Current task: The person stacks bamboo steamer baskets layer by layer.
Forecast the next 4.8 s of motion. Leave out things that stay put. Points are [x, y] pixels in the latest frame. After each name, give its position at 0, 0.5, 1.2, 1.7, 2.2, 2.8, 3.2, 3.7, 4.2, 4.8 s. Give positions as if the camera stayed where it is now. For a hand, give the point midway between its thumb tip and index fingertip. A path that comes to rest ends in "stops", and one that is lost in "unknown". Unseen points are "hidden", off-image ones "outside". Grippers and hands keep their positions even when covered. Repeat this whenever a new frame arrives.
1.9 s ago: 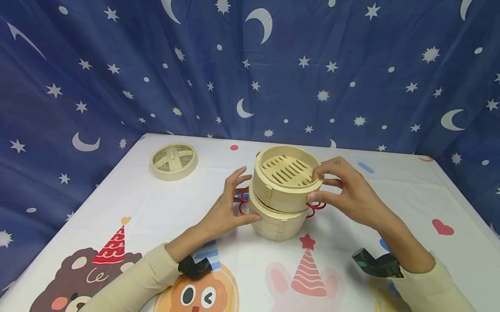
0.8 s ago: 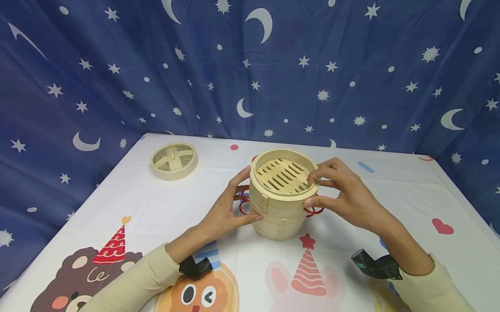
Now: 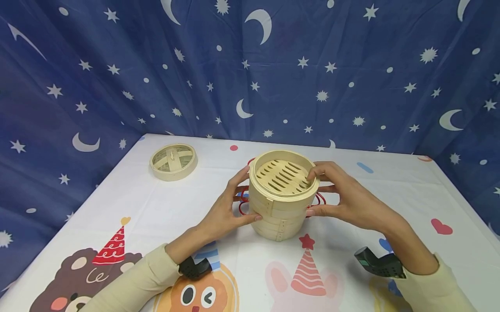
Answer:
right hand: [307, 197] [307, 193] [309, 187] [310, 184] [311, 182] [311, 182] [311, 182] [310, 182] [306, 181] [312, 175]

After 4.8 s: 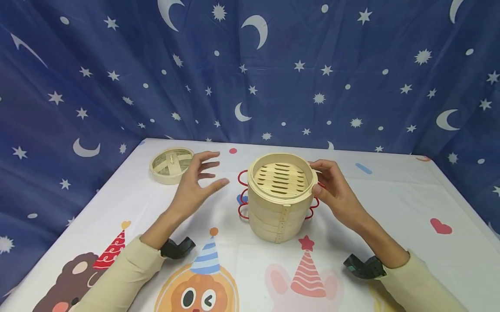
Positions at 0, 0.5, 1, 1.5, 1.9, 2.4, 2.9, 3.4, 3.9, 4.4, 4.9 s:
round woven bamboo steamer lid: [172, 165] [172, 165] [172, 165] [172, 165] [173, 165] [173, 165] [175, 162] [184, 147] [198, 141] [220, 144] [246, 153]
left hand: [221, 167] [179, 150] [169, 157] [161, 167] [161, 172] [162, 177] [162, 174] [170, 161] [183, 159] [201, 166] [227, 176]

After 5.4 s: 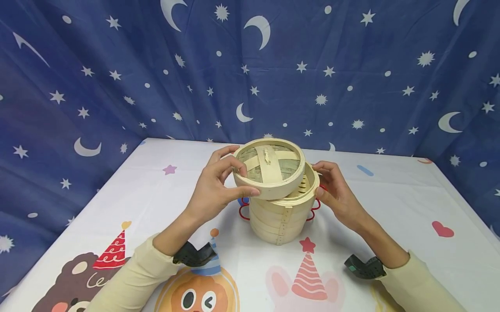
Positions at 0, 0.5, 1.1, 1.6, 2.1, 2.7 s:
round woven bamboo steamer lid: [270, 167] [281, 170] [286, 173] stops
left hand: [250, 185] [263, 190] [271, 191] [261, 178] [259, 172] [261, 168]

